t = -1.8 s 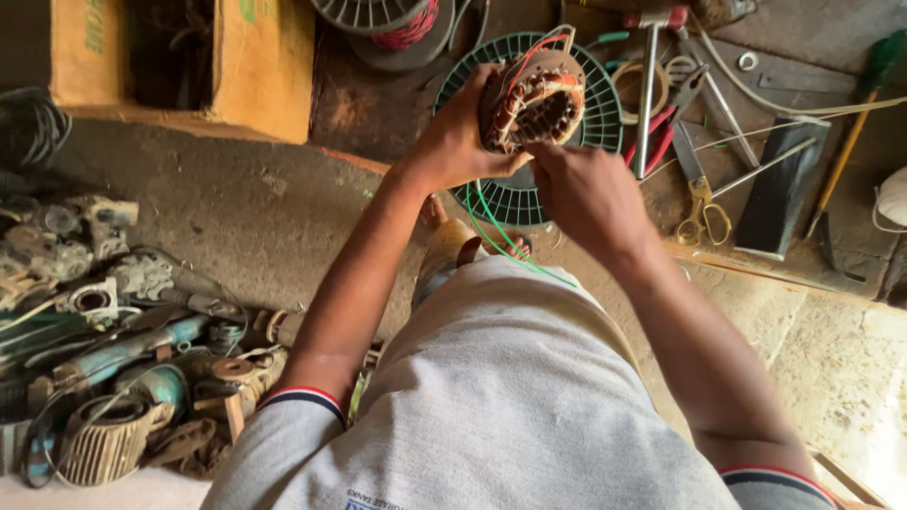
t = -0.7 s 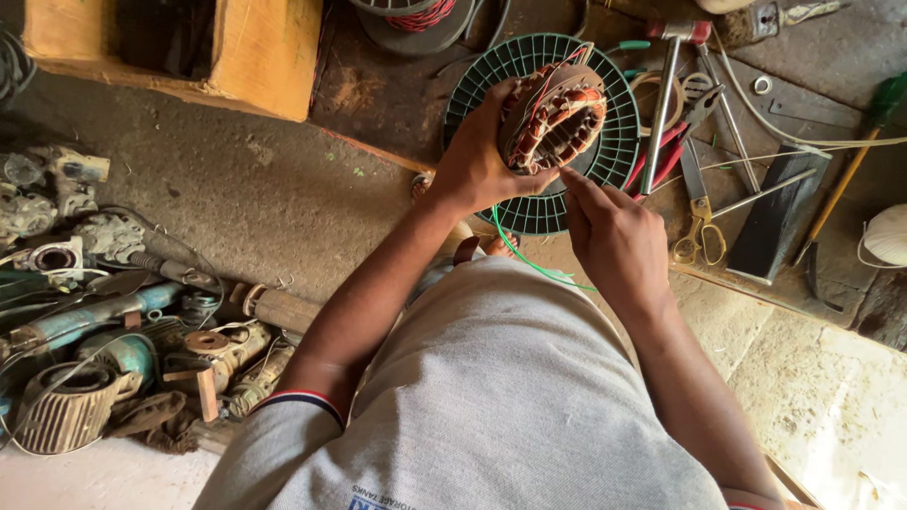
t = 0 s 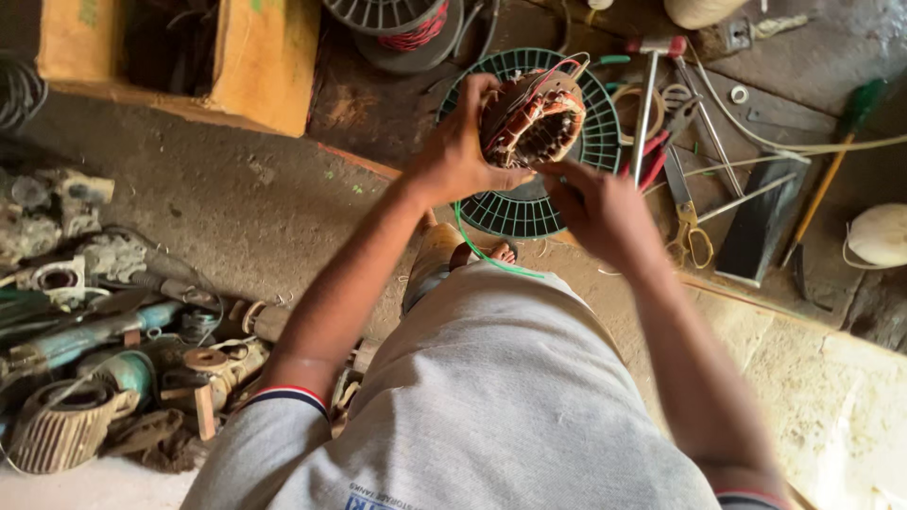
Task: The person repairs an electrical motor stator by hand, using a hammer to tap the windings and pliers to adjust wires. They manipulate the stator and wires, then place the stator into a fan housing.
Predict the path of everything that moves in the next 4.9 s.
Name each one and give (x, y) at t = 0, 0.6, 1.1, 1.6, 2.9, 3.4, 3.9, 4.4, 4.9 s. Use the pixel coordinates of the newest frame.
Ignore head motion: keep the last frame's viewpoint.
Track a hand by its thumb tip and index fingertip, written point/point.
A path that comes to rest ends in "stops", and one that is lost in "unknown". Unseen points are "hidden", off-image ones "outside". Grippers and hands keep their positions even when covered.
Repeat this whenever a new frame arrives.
red-handled pliers: (660, 146) (660, 146) (660, 146) (660, 146) (660, 146) (660, 146) (660, 146) (660, 146) (688, 140)
small green-handled knife: hidden hidden hidden (568, 196) (676, 176) (709, 155) (695, 160) (682, 164) (682, 164)
left hand: (535, 181)/(502, 82) (527, 179)/(496, 90) (531, 175)/(505, 83) (534, 182)/(495, 92) (507, 150)/(529, 132) (461, 183)/(462, 177) (337, 202)/(329, 202) (299, 192)/(298, 194) (419, 181)/(424, 148)
right hand: (545, 182)/(535, 164) (543, 194)/(537, 172) (531, 184)/(526, 164) (567, 208)/(564, 183) (680, 198)/(687, 176) (713, 156)/(718, 128) (649, 163)/(634, 147) (827, 237)/(828, 236) (638, 177)/(661, 177)

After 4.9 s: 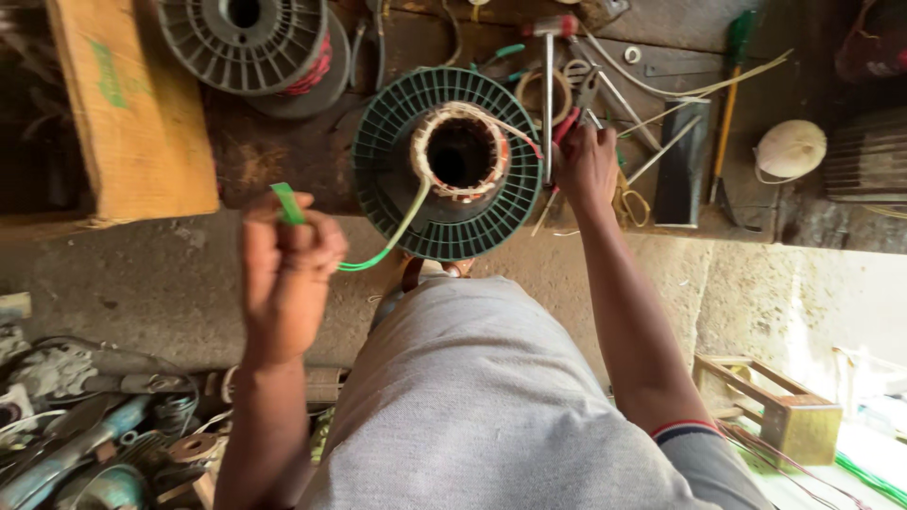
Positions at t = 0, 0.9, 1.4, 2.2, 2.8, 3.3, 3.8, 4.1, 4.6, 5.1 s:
red-handled pliers: (575, 113) (421, 218) (383, 221) (445, 234) (431, 228) (369, 240) (372, 241) (382, 229) (370, 231) (386, 235)
left hand: (302, 239)/(300, 202) (407, 181)/(408, 174) (425, 192)/(424, 180) (489, 218)/(439, 220) (402, 173)/(415, 157) (398, 170)/(397, 171) (404, 172)/(396, 171) (414, 175)/(401, 171) (423, 192)/(403, 180) (431, 195)/(417, 184)
right hand: (551, 150)/(572, 145) (479, 254)/(479, 216) (454, 248)/(462, 224) (483, 228)/(485, 228) (494, 249)/(490, 238) (452, 260)/(456, 244) (454, 263)/(454, 239) (454, 260)/(462, 251) (446, 258)/(455, 245) (450, 245)/(462, 238)

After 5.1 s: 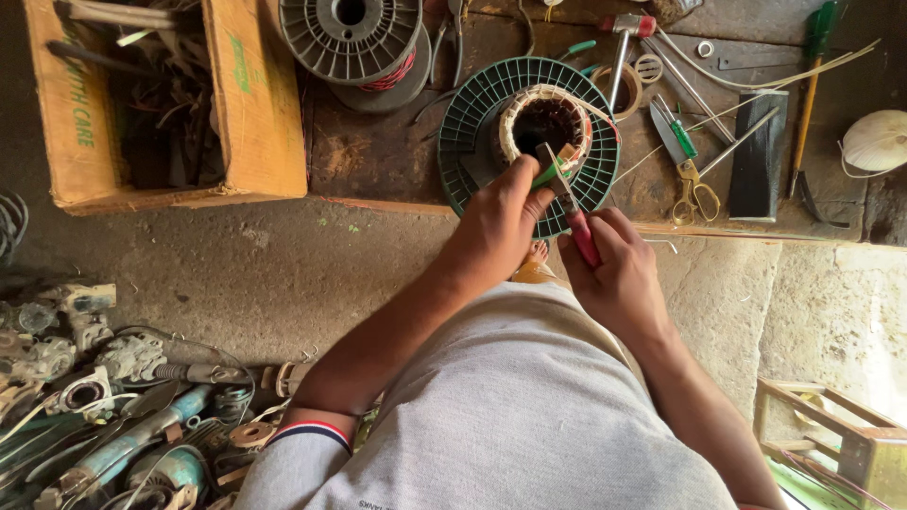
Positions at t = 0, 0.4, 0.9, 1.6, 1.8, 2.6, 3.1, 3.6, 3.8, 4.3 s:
red-handled pliers: (574, 213) (577, 205) (599, 176) (704, 219) (734, 225) (753, 185) (727, 188) (725, 195) (711, 201) (698, 192)
left hand: (555, 188)/(539, 177) (581, 217)/(562, 191) (604, 201)/(544, 210) (627, 124)/(616, 113) (662, 139)/(654, 138) (793, 122)/(785, 119) (753, 187)/(719, 172) (712, 151)/(716, 142) (696, 147)/(690, 137) (689, 161)/(682, 146)
right hand: (564, 239)/(575, 233) (567, 228)/(581, 227) (574, 210)/(566, 211) (679, 239)/(669, 233) (705, 244)/(696, 232) (729, 228)/(730, 183) (710, 214)/(708, 222) (704, 232)/(701, 206) (696, 244)/(688, 223) (677, 229)/(682, 221)

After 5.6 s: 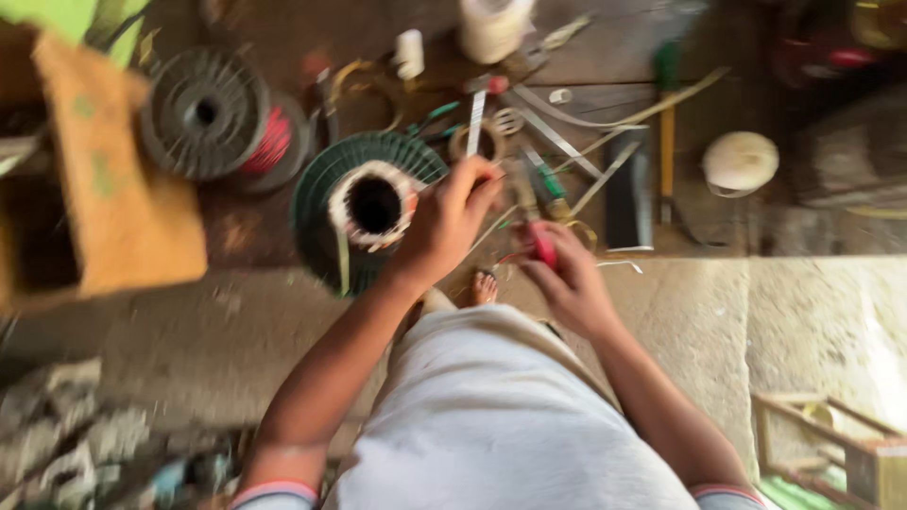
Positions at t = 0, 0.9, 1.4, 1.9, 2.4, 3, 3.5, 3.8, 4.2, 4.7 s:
red-handled pliers: (533, 222) (505, 220) (534, 194) (526, 180) (537, 157) stops
grey spool of red and black wire: (227, 123) (227, 123) (227, 123) (227, 123) (227, 123) (192, 100) (279, 101) (247, 107) stops
dark two-core test cable with plug: hidden (207, 25) (207, 25) (207, 25) (207, 25) (207, 25) (207, 25) (190, 51) (161, 55) (185, 9)
left hand: (493, 189)/(487, 181) (518, 231)/(475, 210) (420, 235)/(387, 199) (318, 326)/(297, 313) (298, 296)/(280, 282) (195, 125)/(200, 127) (265, 120)/(268, 140) (228, 104)/(220, 106) (217, 136)/(201, 119) (177, 47)/(159, 54)
right hand: (523, 264)/(515, 249) (499, 264)/(503, 259) (525, 231)/(541, 227) (536, 184)/(541, 182) (443, 229)/(442, 200) (497, 271)/(508, 258) (512, 293)/(526, 282) (515, 311)/(531, 301) (517, 340)/(534, 333) (495, 319)/(511, 310)

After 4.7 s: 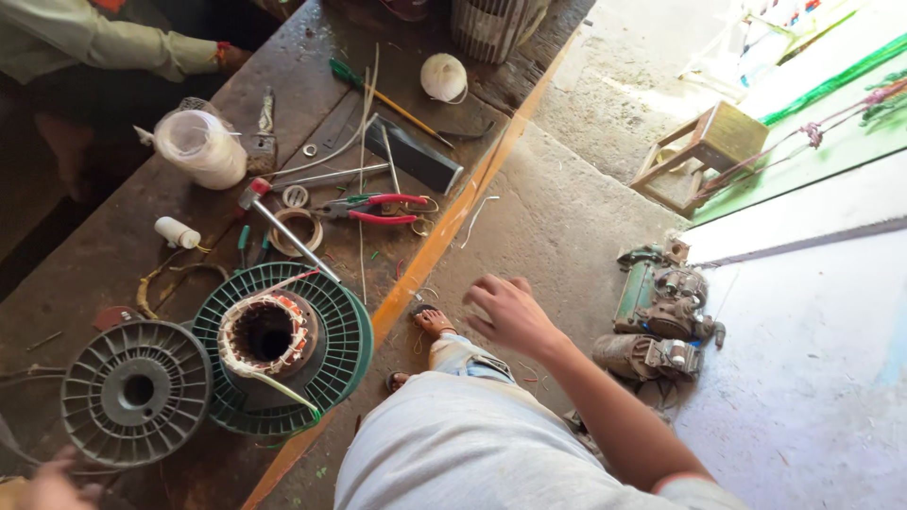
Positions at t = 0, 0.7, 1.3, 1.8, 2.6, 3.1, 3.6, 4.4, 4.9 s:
dark two-core test cable with plug: (21, 425) outside outside outside (405, 457) (301, 410) (197, 255) (232, 200) (250, 212)
left hand: (45, 457)/(36, 480) outside outside outside outside outside outside (221, 387)/(230, 390) (225, 372)/(237, 374)
right hand: (465, 321)/(466, 304) (282, 331)/(253, 296) (213, 463)/(161, 452) (377, 403)/(355, 396) (521, 177)/(515, 174) (305, 149)/(285, 155) outside (212, 59)/(197, 57) (208, 55)/(201, 58)

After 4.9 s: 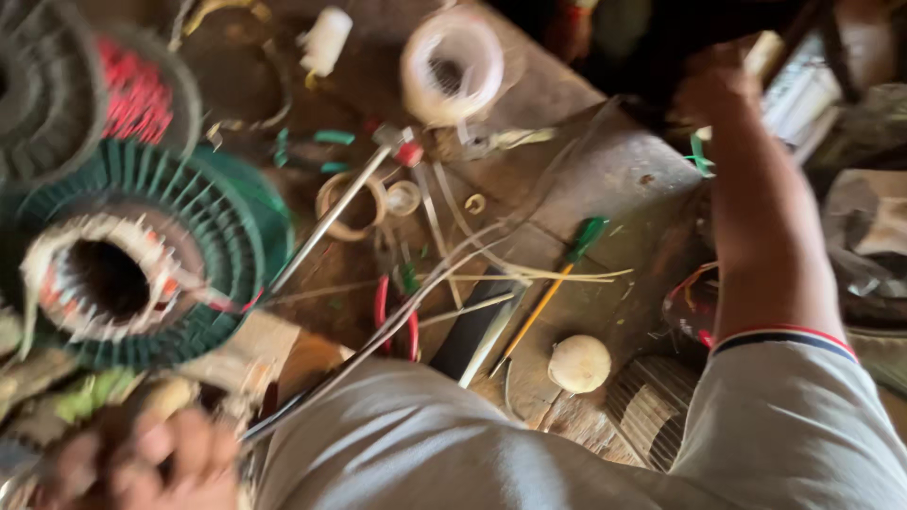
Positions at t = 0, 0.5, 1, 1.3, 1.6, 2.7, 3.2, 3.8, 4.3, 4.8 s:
dark two-core test cable with plug: (446, 266) (285, 343) (88, 442) (159, 421) (234, 438) (253, 385) (287, 321) (303, 313) (326, 322) (219, 373)
left hand: (138, 399)/(147, 394) (160, 413)/(140, 407) outside/(28, 462) outside/(56, 456) (127, 443)/(150, 439) (122, 402)/(135, 405) (121, 312)/(138, 315) (129, 308)/(146, 311) (148, 329)/(162, 334) (156, 418)/(136, 394)
right hand: (693, 119)/(689, 107) (408, 317)/(400, 295) (96, 472)/(96, 461) (205, 486)/(213, 446) (270, 488)/(256, 457) (241, 479)/(215, 454) (202, 395)/(199, 371) (202, 341)/(202, 320) (244, 355)/(244, 329) (216, 396)/(225, 394)

